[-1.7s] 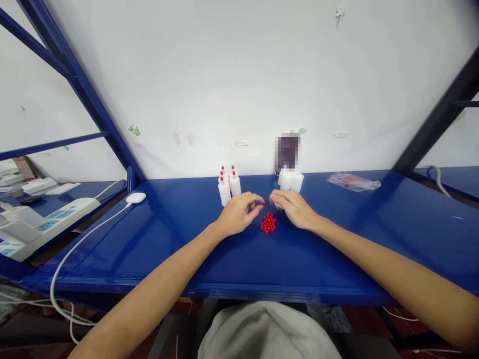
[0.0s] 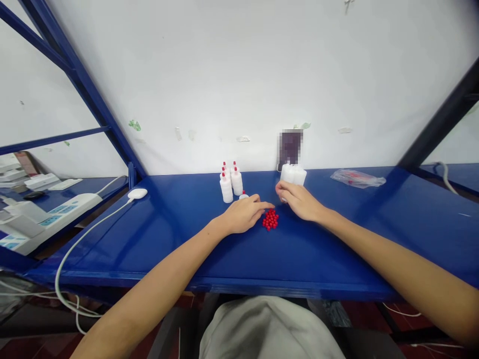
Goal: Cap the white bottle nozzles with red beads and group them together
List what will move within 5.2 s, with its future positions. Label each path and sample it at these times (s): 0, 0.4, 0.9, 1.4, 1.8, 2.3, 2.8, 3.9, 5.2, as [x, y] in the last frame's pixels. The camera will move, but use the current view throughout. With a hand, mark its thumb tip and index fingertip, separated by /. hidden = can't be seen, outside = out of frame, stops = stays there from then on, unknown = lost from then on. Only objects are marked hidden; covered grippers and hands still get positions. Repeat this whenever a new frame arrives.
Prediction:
white squeeze bottle with red tip: [244, 197] [249, 198] [256, 198] [264, 199] [244, 196] [246, 197] [243, 195] stops
left hand: [262, 211]/[274, 207] [264, 205]/[266, 204] [268, 207]/[272, 204] [259, 196]/[260, 194] [244, 190]/[244, 188] [245, 190]/[245, 189] [242, 191]/[241, 188] [269, 211]/[271, 209] [239, 183]/[240, 180]
right hand: [280, 190]/[279, 197] [276, 193]/[279, 204] [267, 203]/[271, 211] [268, 198]/[266, 202] [275, 194]/[279, 194] [281, 210]/[271, 209] [276, 211]/[273, 211] [270, 208]/[268, 212] [279, 211]/[271, 211]

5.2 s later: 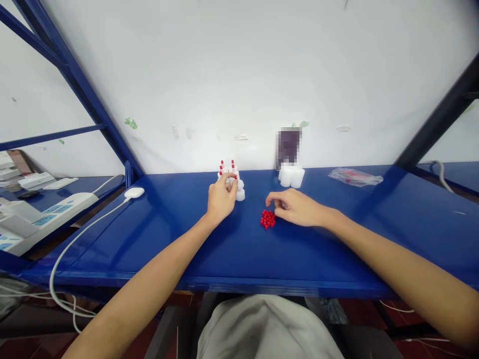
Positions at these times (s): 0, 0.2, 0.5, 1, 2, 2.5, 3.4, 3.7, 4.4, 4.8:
white squeeze bottle: [297, 177] [297, 177] [297, 177] [297, 177] [297, 177] [297, 177] [297, 177] [297, 177] [296, 176] [292, 190]
left hand: [237, 181]/[238, 179] [238, 184]/[240, 180] [247, 188]/[249, 184] [265, 210]/[272, 200] [267, 211]/[269, 212] [267, 213]/[271, 214] [239, 178]/[239, 175] [240, 180]/[241, 180] [257, 195]/[258, 193] [261, 210]/[269, 207]
right hand: [277, 210]/[269, 210] [281, 218]/[275, 214] [281, 219]/[278, 215] [268, 204]/[270, 204] [272, 209]/[260, 197] [273, 209]/[261, 198] [309, 169]/[306, 161] [315, 156]/[320, 145] [297, 165]/[301, 154] [292, 177]/[294, 170]

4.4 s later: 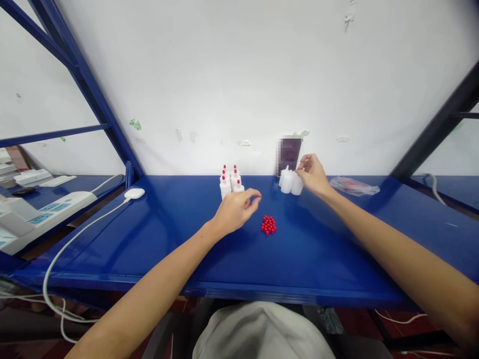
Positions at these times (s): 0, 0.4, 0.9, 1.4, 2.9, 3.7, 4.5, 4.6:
white squeeze bottle: [297, 183] [294, 198] [283, 201] [277, 205] hidden [285, 205] hidden hidden
left hand: [258, 201]/[260, 198] [262, 216]/[270, 213] [264, 207]/[267, 204] [266, 207]/[269, 203] [237, 183]/[237, 179] [262, 219]/[267, 217] [268, 209]/[272, 207] [269, 211]/[272, 208]
right hand: [297, 173]/[302, 162] [293, 184]/[295, 177] [274, 198]/[272, 202] [267, 207]/[272, 212] [277, 196]/[279, 205] [277, 196]/[272, 202] [267, 206]/[272, 216] [266, 206]/[269, 216]

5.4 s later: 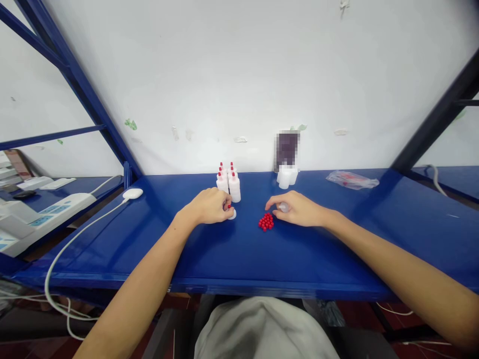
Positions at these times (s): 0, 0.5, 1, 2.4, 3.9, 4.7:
left hand: [230, 211]/[223, 212] [260, 208]/[257, 209] [263, 208]/[267, 201] [268, 214]/[271, 211] [256, 218]/[261, 216] [265, 207]/[269, 203]
right hand: [277, 213]/[266, 213] [267, 207]/[268, 208] [265, 204]/[269, 212] [269, 209]/[272, 214] [274, 193]/[271, 200] [268, 200]/[271, 211]

